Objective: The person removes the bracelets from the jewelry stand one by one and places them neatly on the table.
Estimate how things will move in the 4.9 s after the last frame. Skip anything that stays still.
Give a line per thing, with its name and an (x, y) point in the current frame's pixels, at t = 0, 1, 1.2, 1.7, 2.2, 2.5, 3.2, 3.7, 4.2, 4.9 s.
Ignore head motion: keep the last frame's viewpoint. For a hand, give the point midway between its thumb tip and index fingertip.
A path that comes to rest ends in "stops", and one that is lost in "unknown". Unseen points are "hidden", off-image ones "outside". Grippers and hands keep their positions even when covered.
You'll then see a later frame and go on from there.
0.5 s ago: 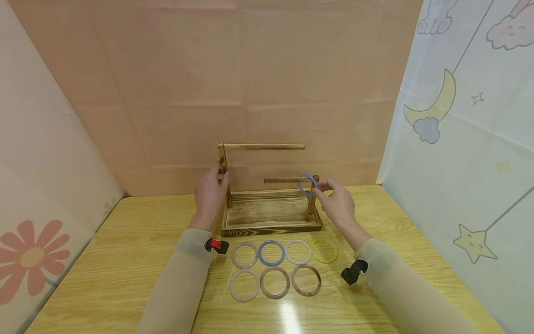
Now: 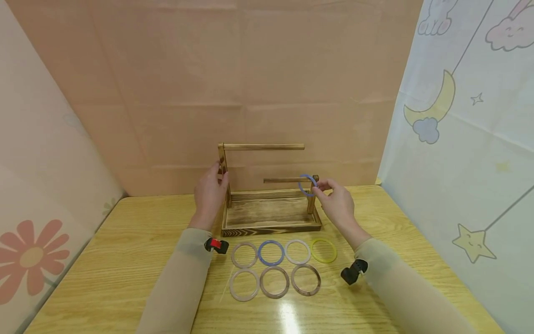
light blue bangle bracelet: (308, 186) (297, 182) (293, 182) (284, 183) (275, 185) (273, 186) (271, 191) (271, 197) (279, 205) (299, 218)
right hand: (319, 188) (308, 185) (303, 185) (294, 186) (286, 188) (282, 188) (282, 192) (284, 196) (292, 202) (314, 214)

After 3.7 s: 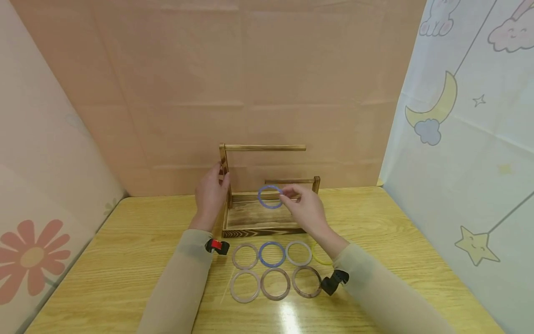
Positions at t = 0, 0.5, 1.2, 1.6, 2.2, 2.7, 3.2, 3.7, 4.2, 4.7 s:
light blue bangle bracelet: (270, 197) (279, 205) (298, 218) (307, 225) (321, 237) (329, 247) (336, 257) (341, 269) (343, 277) (341, 280)
right hand: (284, 196) (292, 202) (313, 214) (322, 222) (334, 234) (344, 244) (351, 255) (355, 266) (356, 273) (352, 276)

